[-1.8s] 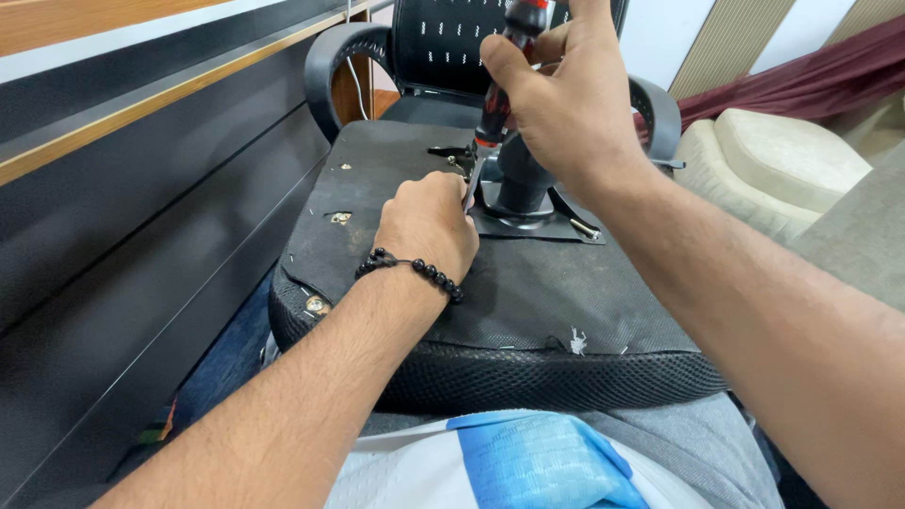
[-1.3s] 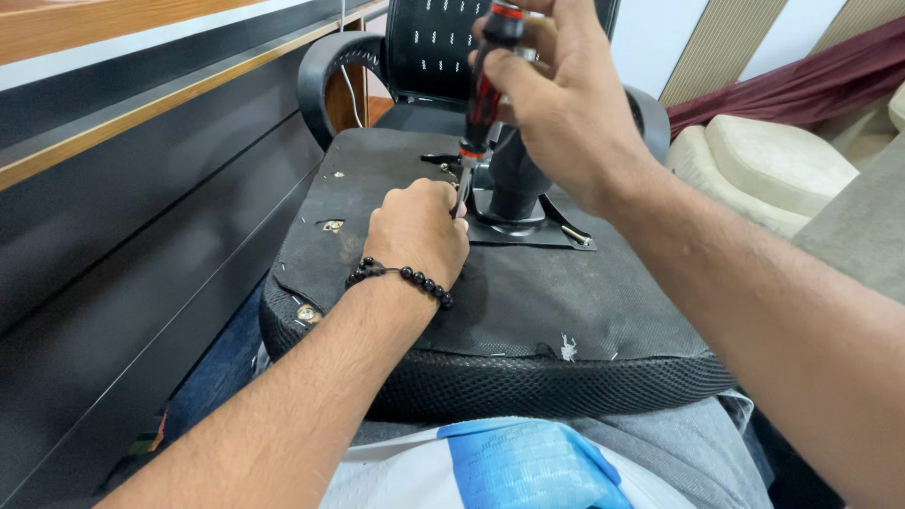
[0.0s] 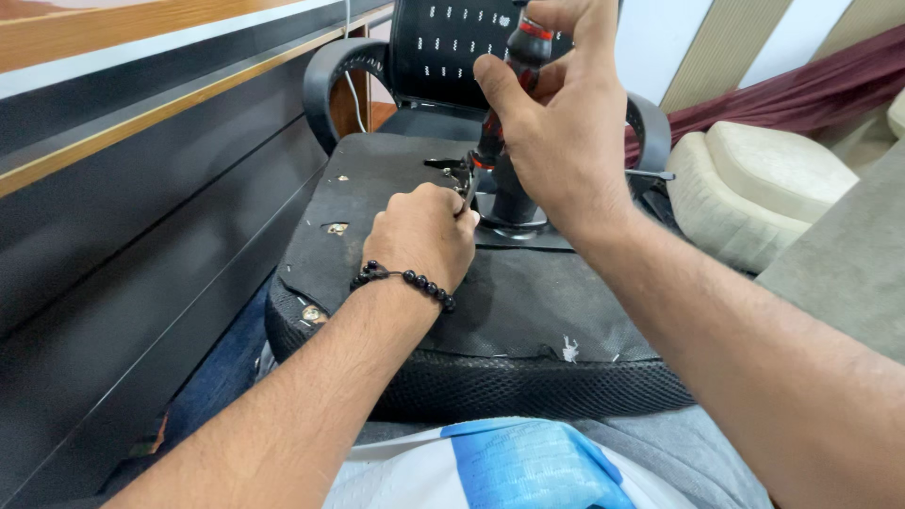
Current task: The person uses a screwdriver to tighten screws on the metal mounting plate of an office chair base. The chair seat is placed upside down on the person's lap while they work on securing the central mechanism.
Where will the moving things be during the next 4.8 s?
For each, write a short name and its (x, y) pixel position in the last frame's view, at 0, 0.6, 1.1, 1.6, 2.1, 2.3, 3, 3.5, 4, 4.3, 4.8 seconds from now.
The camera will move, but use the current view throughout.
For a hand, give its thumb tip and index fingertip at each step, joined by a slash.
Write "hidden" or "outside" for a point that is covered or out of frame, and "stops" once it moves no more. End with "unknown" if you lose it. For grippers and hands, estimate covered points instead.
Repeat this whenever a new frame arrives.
red and black screwdriver: (498, 124) (469, 122) (489, 125) (488, 121) (505, 117) (509, 125) (776, 129) (756, 163) (716, 169) (715, 176) (632, 215)
left hand: (471, 214)/(464, 224) (467, 214)/(459, 219) (469, 215)/(465, 219) (469, 213)/(463, 220) (470, 214)/(467, 221) (479, 210)/(472, 211) (588, 255)/(574, 237) (572, 263)/(579, 251) (574, 231)/(589, 206) (581, 239)/(594, 228) (573, 229)/(578, 196)
right hand: (487, 66)/(539, 13) (457, 80)/(480, 5) (482, 69)/(512, 7) (485, 67)/outside (488, 70)/(534, 10) (492, 104)/outside (874, 55)/(797, 104) (747, 113)/(731, 166) (723, 142)/(676, 181) (686, 163)/(688, 167) (614, 208)/(604, 214)

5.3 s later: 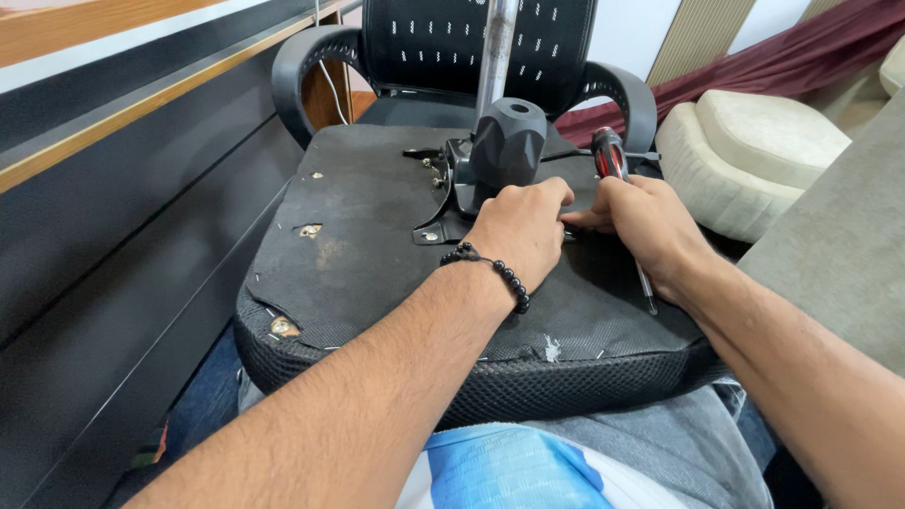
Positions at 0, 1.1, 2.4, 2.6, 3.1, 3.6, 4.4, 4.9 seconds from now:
red and black screwdriver: (619, 198) (622, 196) (711, 153) (716, 137) (694, 118) (657, 107) (602, 163) (680, 141)
left hand: (559, 221)/(563, 197) (570, 223)/(578, 204) (576, 225)/(583, 217) (579, 228)/(583, 216) (580, 229)/(581, 218) (580, 228)/(580, 215) (593, 227)/(579, 221) (593, 237)/(574, 225)
right hand: (599, 195)/(584, 208) (604, 198)/(592, 217) (726, 131)/(697, 143) (715, 117)/(706, 130) (687, 106)/(684, 90) (639, 108)/(646, 86) (588, 178)/(609, 159) (639, 156)/(671, 147)

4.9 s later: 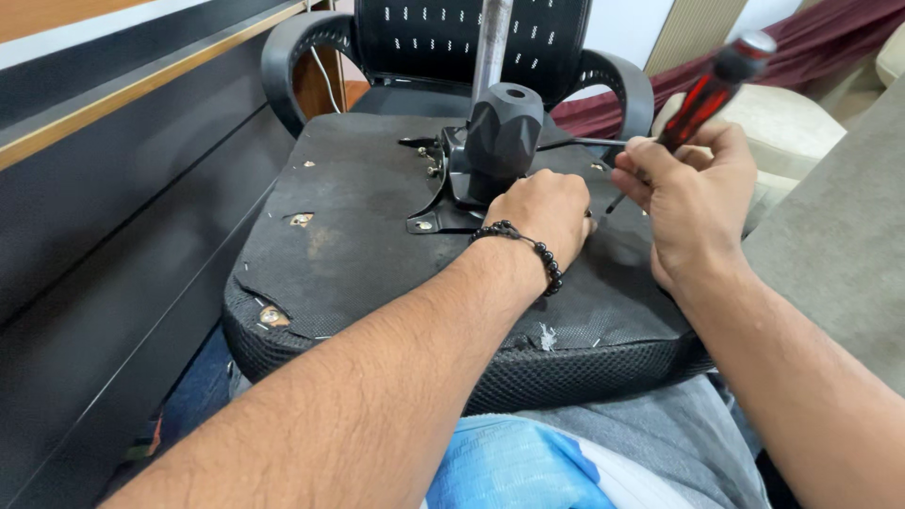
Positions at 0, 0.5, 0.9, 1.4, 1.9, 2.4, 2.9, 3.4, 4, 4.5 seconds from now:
red and black screwdriver: (679, 127) (707, 155) (712, 155) (723, 133) (682, 98) (656, 87) (625, 80) (619, 82) (616, 81) (609, 85)
left hand: (590, 227)/(570, 214) (575, 211)/(572, 200) (571, 210)/(566, 200) (581, 219)/(574, 207) (585, 219)/(575, 210) (581, 203)/(579, 205) stops
right hand: (637, 142)/(670, 133) (710, 112)/(686, 135) (733, 105)/(688, 133) (754, 73)/(695, 105) (678, 49)/(649, 91) (688, 47)/outside (639, 60)/outside (641, 37)/outside (627, 33)/(641, 23) (612, 43)/(625, 17)

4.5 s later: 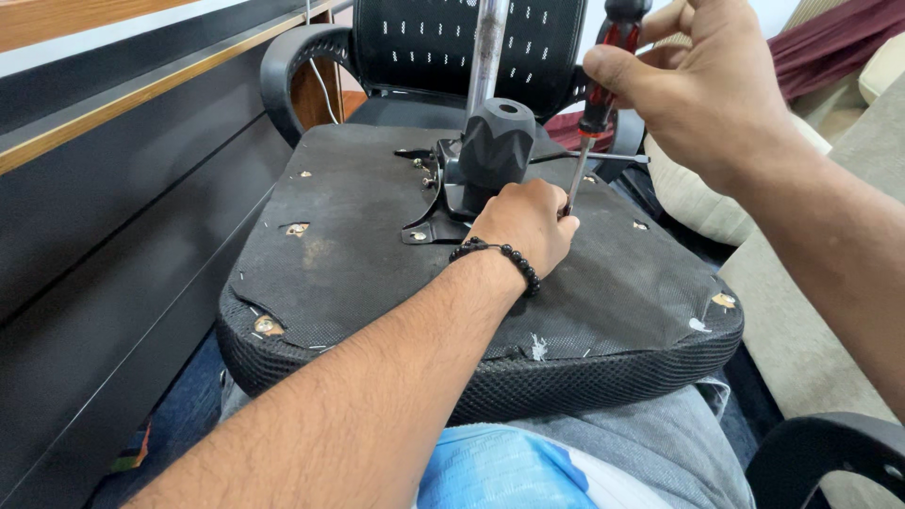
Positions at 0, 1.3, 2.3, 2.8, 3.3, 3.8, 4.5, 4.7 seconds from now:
red and black screwdriver: (598, 102) (620, 102) (615, 99) (607, 98) (611, 100) (622, 95) (604, 101) (619, 100)
left hand: (573, 220)/(560, 218) (573, 220)/(563, 217) (574, 222)/(562, 217) (575, 225)/(565, 218) (573, 222)/(568, 217) (580, 218)/(564, 216) (586, 198)/(583, 188) (586, 201)/(584, 193)
right hand: (601, 62)/(613, 38) (622, 41)/(653, 27) (617, 44)/outside (612, 42)/outside (643, 30)/(657, 3) (609, 22)/outside (569, 27)/(601, 4) outside/(621, 54)

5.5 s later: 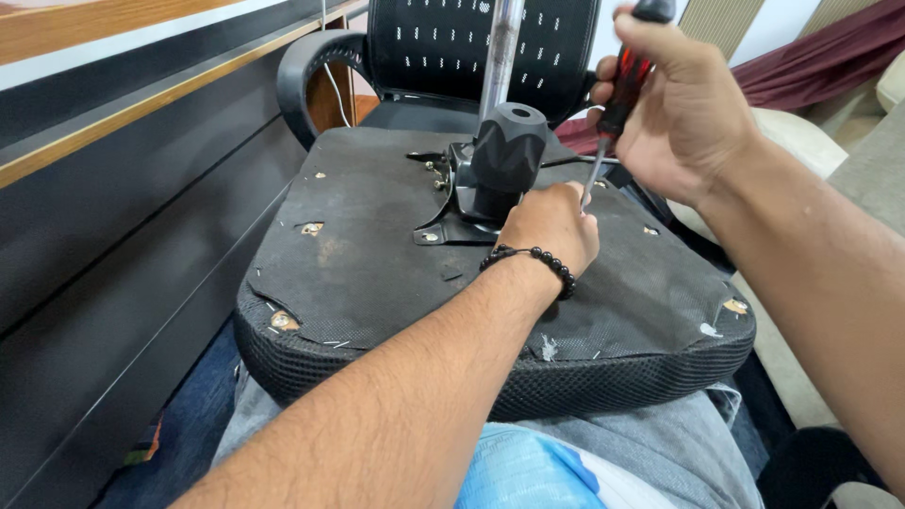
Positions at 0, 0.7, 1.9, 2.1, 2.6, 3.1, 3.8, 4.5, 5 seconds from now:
right hand: (625, 15)/(618, 33) outside/(642, 18) outside/(622, 16) outside/(610, 21) outside/(638, 12) outside/(636, 22) outside/(651, 10) outside/(650, 9) outside/(663, 10)

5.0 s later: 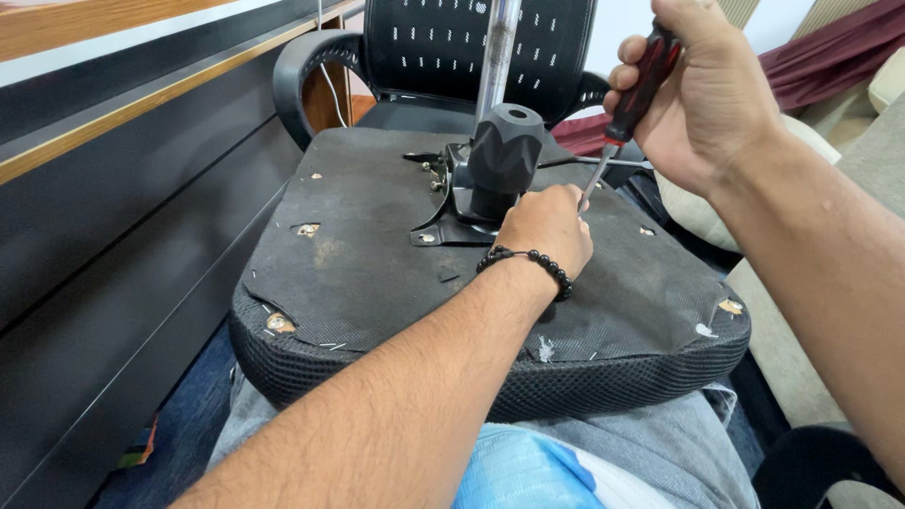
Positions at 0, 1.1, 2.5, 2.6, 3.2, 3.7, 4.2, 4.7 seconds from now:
right hand: outside/(658, 11) outside/(654, 22) outside/(651, 29) outside/(670, 34) outside/(643, 22) (664, 6)/(650, 24) outside/(644, 25) outside/(633, 20)

